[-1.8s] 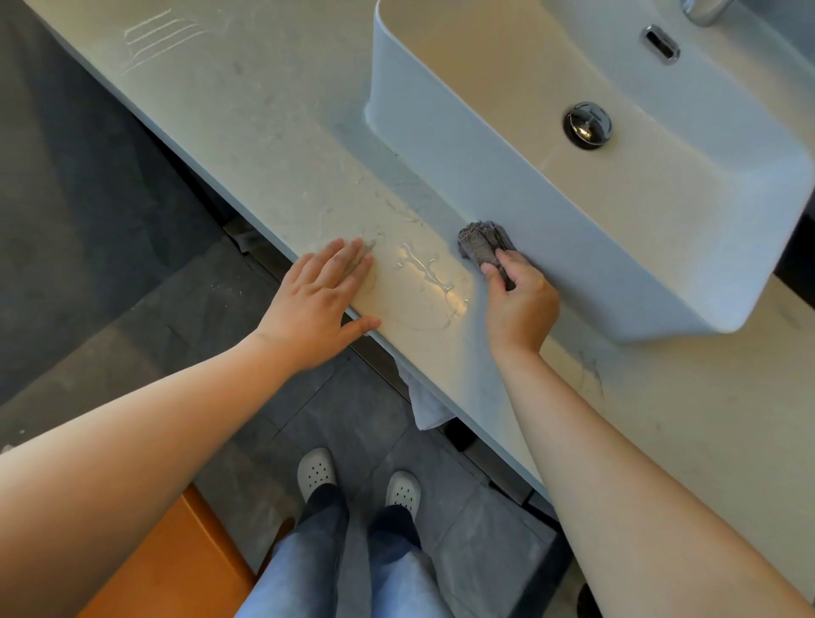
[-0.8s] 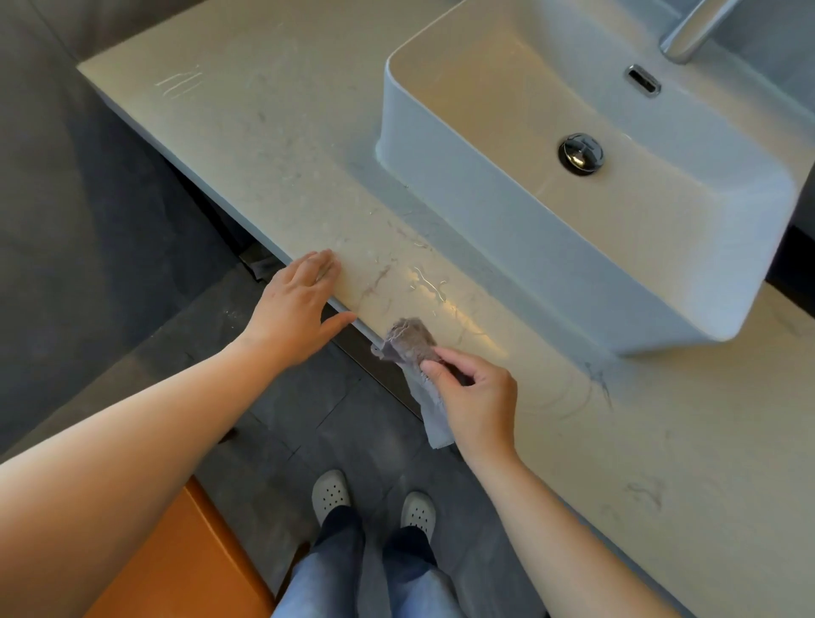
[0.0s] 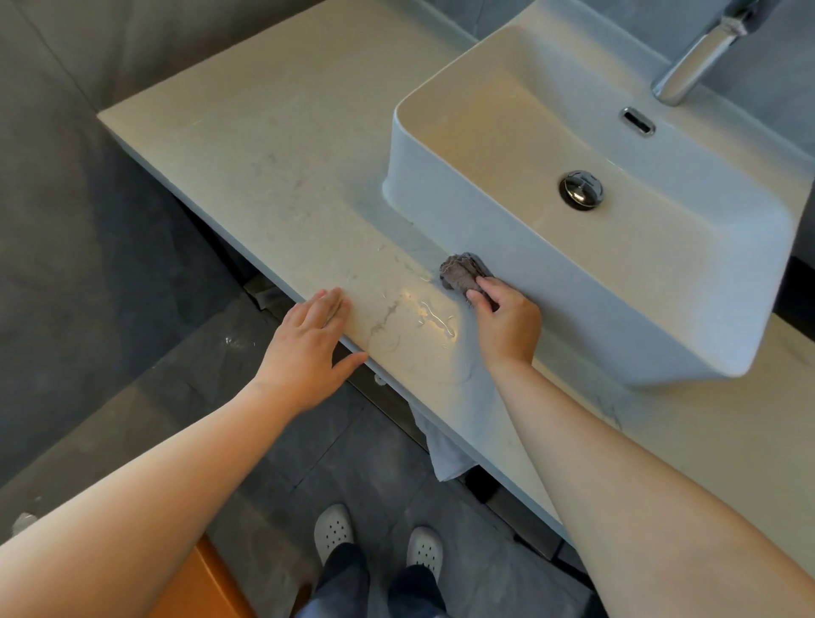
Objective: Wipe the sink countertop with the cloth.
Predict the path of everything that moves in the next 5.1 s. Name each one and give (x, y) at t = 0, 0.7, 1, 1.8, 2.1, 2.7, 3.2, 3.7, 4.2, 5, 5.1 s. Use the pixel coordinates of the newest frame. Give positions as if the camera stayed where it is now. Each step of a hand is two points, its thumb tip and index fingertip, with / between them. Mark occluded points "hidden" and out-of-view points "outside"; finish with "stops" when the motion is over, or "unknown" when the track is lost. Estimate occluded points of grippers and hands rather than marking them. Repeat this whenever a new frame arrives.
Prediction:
small gray cloth: (466, 276) (384, 378) (452, 268) (412, 289) (358, 350) (435, 248) (405, 247) (328, 307) (401, 221) (297, 284) (334, 239)
left hand: (365, 352)/(343, 297) (335, 332)/(321, 281) (331, 331)/(316, 279) (337, 327)/(317, 283) (309, 311)/(306, 271) (299, 288)/(280, 237) (300, 290)/(282, 239) (279, 277)/(281, 250) (280, 275)/(282, 248) (261, 249)/(257, 204) (262, 250)/(256, 203)
right hand: (474, 295)/(479, 280) (399, 396)/(400, 374) (460, 288)/(467, 275) (418, 311)/(423, 295) (372, 369)/(372, 351) (438, 266)/(445, 254) (409, 267)/(417, 253) (342, 322)/(343, 303) (403, 240)/(411, 225) (313, 297)/(314, 274) (345, 257)/(354, 235)

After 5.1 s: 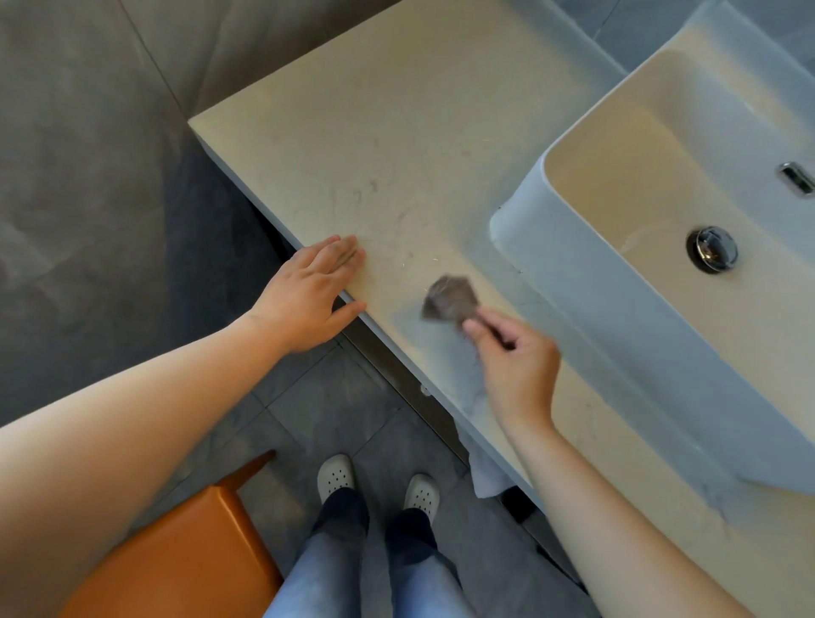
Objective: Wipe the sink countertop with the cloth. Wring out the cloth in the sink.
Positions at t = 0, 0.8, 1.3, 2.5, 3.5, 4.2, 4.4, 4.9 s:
small gray cloth: (453, 302) (449, 242) (346, 343) outside outside outside (801, 233) outside
left hand: (367, 299)/(360, 242) (360, 295)/(356, 248) (287, 302)/(281, 257) outside outside outside (799, 217)/(790, 206) outside
right hand: (465, 325)/(477, 301) (452, 263)/(460, 246) (368, 352)/(366, 335) outside outside outside (811, 228)/(790, 245) outside

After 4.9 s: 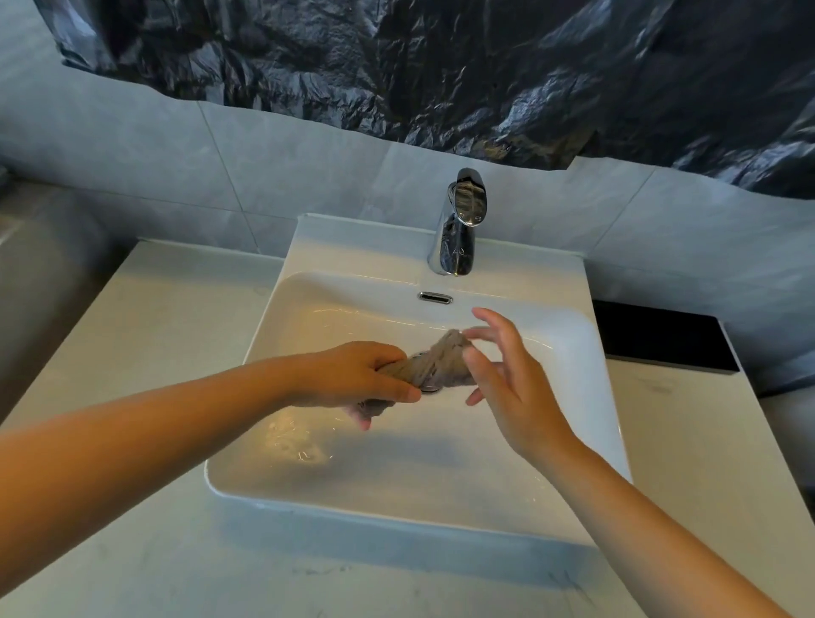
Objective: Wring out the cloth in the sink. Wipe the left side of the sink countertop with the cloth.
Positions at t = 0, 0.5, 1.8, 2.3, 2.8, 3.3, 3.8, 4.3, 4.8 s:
small gray cloth: (424, 370) (440, 389) (448, 383) (455, 401) (477, 393) (345, 476) outside outside outside
left hand: (422, 390)/(412, 388) (444, 432)/(420, 431) (433, 384)/(435, 370) (425, 403)/(429, 379) (484, 411)/(466, 425) (334, 424)/(353, 420) outside outside outside
right hand: (471, 337)/(467, 311) (465, 333)/(447, 371) (468, 355)/(460, 398) (465, 411)/(463, 426) (502, 372)/(507, 354) (383, 408)/(376, 395) outside outside outside

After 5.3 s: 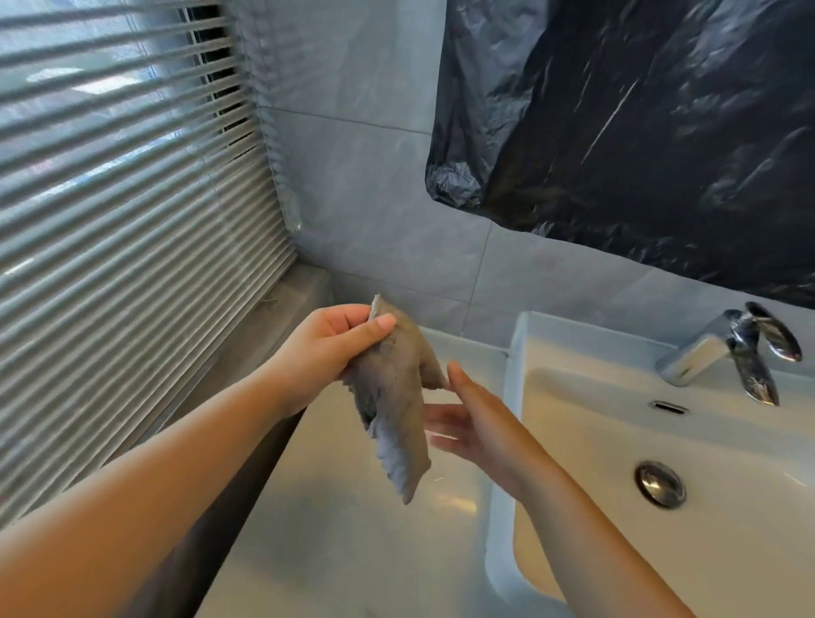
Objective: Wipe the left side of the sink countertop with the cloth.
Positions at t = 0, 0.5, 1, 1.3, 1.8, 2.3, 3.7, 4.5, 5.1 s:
small gray cloth: (395, 389) (371, 361) (360, 371) (373, 426) (369, 430) (384, 397) (384, 319) (400, 325) (405, 335)
left hand: (391, 318)/(401, 341) (333, 315)/(313, 294) (333, 334)/(335, 336) (345, 401)/(331, 367) (343, 437)/(348, 398) (356, 380)/(362, 382) (320, 381)/(322, 386) (326, 390)/(323, 393) (326, 389)/(323, 392)
right hand: (448, 366)/(423, 380) (411, 349)/(445, 317) (412, 343)/(407, 351) (401, 405)/(413, 384) (396, 459)/(395, 415) (425, 378)/(416, 381) (359, 315)/(363, 313) (390, 322)/(388, 310) (393, 334)/(388, 324)

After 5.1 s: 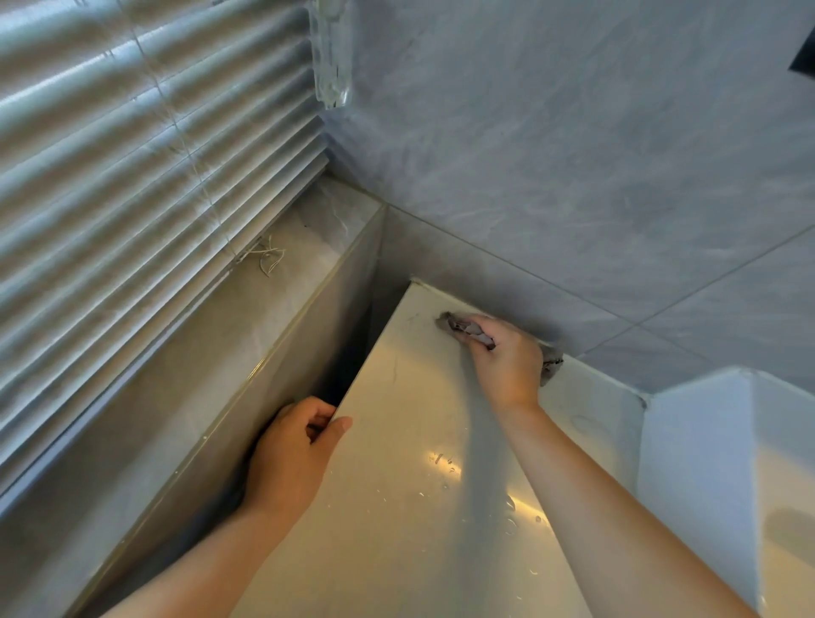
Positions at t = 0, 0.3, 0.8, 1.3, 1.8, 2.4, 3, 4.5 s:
small gray cloth: (490, 342) (481, 405) (543, 348) (533, 402) (608, 386) (580, 429) (634, 392) (631, 443)
left hand: (347, 418)/(341, 425) (350, 421)/(339, 399) (405, 465)/(395, 420) (413, 462)/(393, 424) (423, 458)/(390, 428) (421, 458)/(389, 428) (411, 470)/(387, 424) (400, 476)/(387, 421)
right hand: (469, 335)/(464, 316) (450, 399)/(444, 380) (523, 350)/(519, 326) (508, 398)/(506, 373) (594, 377)/(599, 354) (555, 422)/(560, 394) (634, 409)/(632, 381) (627, 497)/(626, 461)

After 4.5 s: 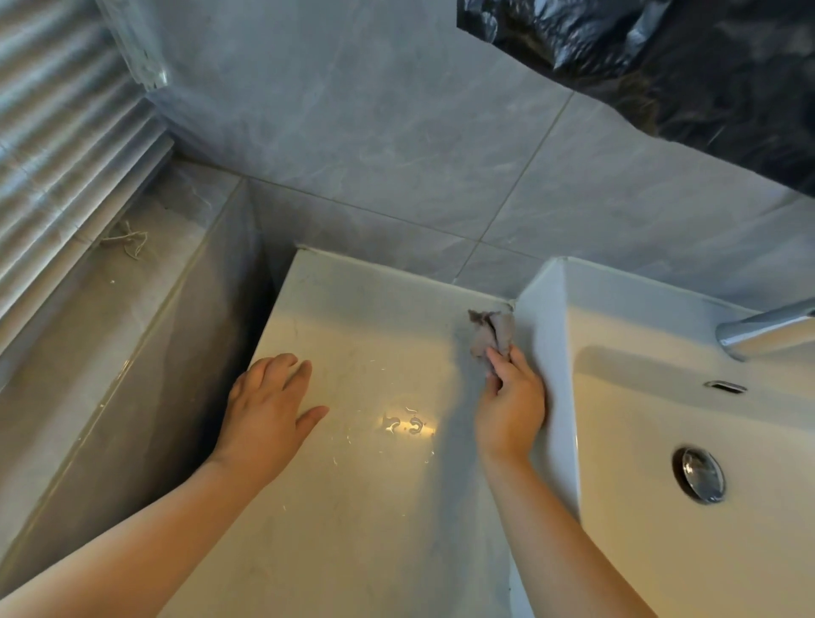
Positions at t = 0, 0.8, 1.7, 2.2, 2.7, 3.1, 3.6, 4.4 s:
small gray cloth: (494, 335) (413, 398) (374, 387) (374, 323) (308, 407) (322, 313) (276, 349) (204, 421)
left hand: (318, 413)/(297, 373) (318, 411)/(305, 363) (276, 465)/(260, 409) (276, 462)/(259, 408) (236, 473)/(202, 429) (233, 476)/(218, 443) (219, 479)/(199, 443) (187, 554)/(184, 517)
right hand: (497, 376)/(494, 351) (426, 434)/(420, 415) (395, 410)/(396, 391) (384, 342)/(385, 327) (337, 424)/(329, 407) (335, 335)/(334, 318) (299, 368)/(293, 352) (229, 440)/(214, 426)

